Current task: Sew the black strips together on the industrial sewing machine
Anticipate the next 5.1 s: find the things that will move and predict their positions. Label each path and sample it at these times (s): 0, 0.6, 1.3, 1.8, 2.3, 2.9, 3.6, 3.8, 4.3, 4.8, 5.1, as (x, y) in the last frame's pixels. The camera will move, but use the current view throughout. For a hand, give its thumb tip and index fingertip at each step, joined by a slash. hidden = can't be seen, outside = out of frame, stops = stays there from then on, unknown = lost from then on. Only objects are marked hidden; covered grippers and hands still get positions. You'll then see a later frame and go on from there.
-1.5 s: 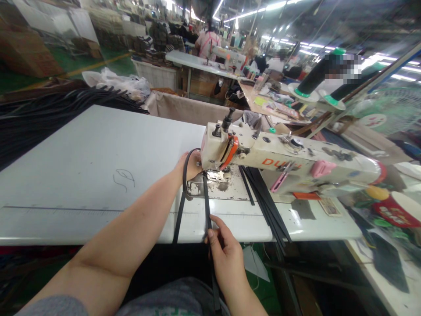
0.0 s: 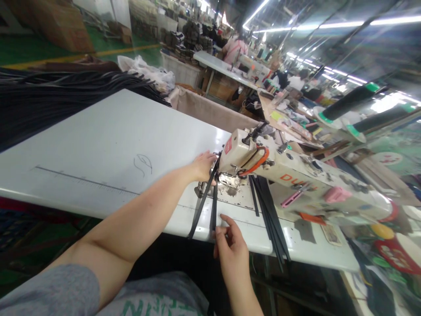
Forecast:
long looped black strap: (203, 198) (204, 196) (203, 196) (203, 196) (205, 196) (201, 184) (203, 186) stops
right hand: (220, 225)/(221, 217) (259, 215)/(275, 213) (263, 221)/(273, 219) (262, 220)/(272, 218) (264, 219)/(275, 217) (221, 177)/(223, 178) (221, 174)/(222, 176) (222, 174)/(222, 176) (221, 188)/(221, 183) (240, 190)/(232, 173) (241, 192)/(229, 174)

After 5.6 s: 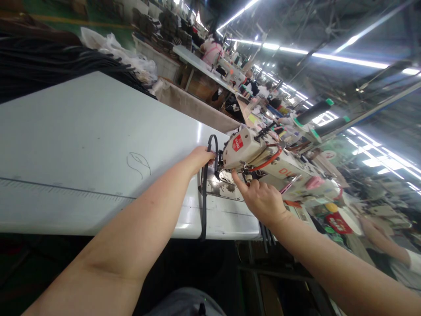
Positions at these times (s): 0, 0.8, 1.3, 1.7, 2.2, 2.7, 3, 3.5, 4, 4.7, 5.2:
long looped black strap: (205, 185) (201, 184) (211, 186) (213, 188) (217, 191) (214, 191) (212, 190) (200, 189) (205, 191) stops
bundle of black strips: (266, 230) (266, 230) (266, 230) (266, 230) (266, 230) (266, 230) (276, 203) (276, 203) (278, 199) (268, 195) (268, 196)
left hand: (217, 158)/(216, 156) (211, 141)/(213, 147) (222, 161)/(221, 158) (217, 186)/(218, 179) (227, 175)/(223, 177) (224, 174)/(220, 176) (222, 167)/(219, 164) (216, 167)/(214, 168) (213, 182)/(218, 177) (209, 185)/(218, 178) (207, 187)/(217, 180)
right hand: (251, 186)/(233, 172) (252, 199)/(255, 206) (258, 214)/(268, 210) (258, 211)/(265, 207) (262, 211)/(267, 207) (261, 209)/(266, 209) (264, 210)/(265, 212) (262, 209)/(267, 209) (263, 204)/(266, 205) (252, 196)/(256, 197) (257, 199)/(257, 198)

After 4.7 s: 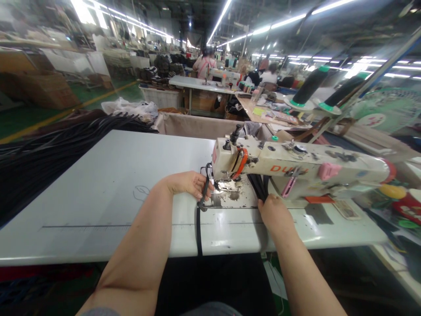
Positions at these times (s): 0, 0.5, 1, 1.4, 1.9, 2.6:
bundle of black strips: (264, 198) (263, 199) (268, 201) (265, 235) (256, 274) (254, 262)
left hand: (201, 200)/(213, 190) (201, 202)/(213, 192) (200, 204)/(212, 192) (201, 203)/(213, 191) (204, 200)/(214, 186) (207, 177)/(209, 175)
right hand: (261, 200)/(268, 200) (267, 202)/(269, 201) (265, 203)/(262, 205) (255, 229)/(255, 233) (257, 293)/(242, 277) (241, 272)/(233, 264)

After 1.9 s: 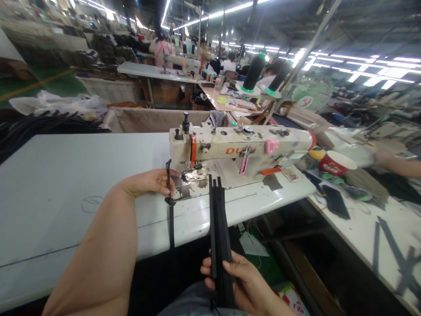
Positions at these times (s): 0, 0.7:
bundle of black strips: (220, 244) (221, 235)
left hand: (170, 193)/(181, 177) (174, 170)/(176, 168)
right hand: (224, 259)/(213, 250) (211, 246)/(207, 243)

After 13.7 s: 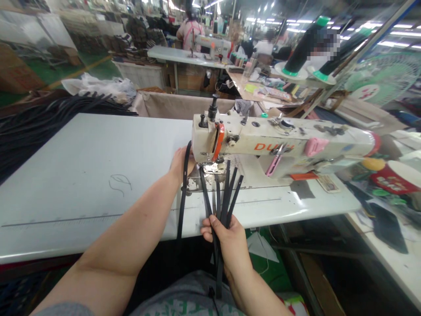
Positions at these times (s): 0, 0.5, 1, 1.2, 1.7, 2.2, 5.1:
long looped black strap: (184, 191) (190, 192) (196, 192) (196, 192) (195, 195) hidden hidden
bundle of black strips: (222, 224) (224, 230) (225, 239) (225, 239) (226, 239) (226, 239) (224, 230)
single black strip: (209, 209) (208, 208) (205, 183) (204, 180) hidden hidden hidden
right hand: (209, 212)/(214, 216) (212, 219)/(215, 222) (220, 239)/(216, 243) (221, 240)/(216, 241) (219, 240)/(216, 240) (220, 240)/(217, 239) (218, 225)/(215, 231)

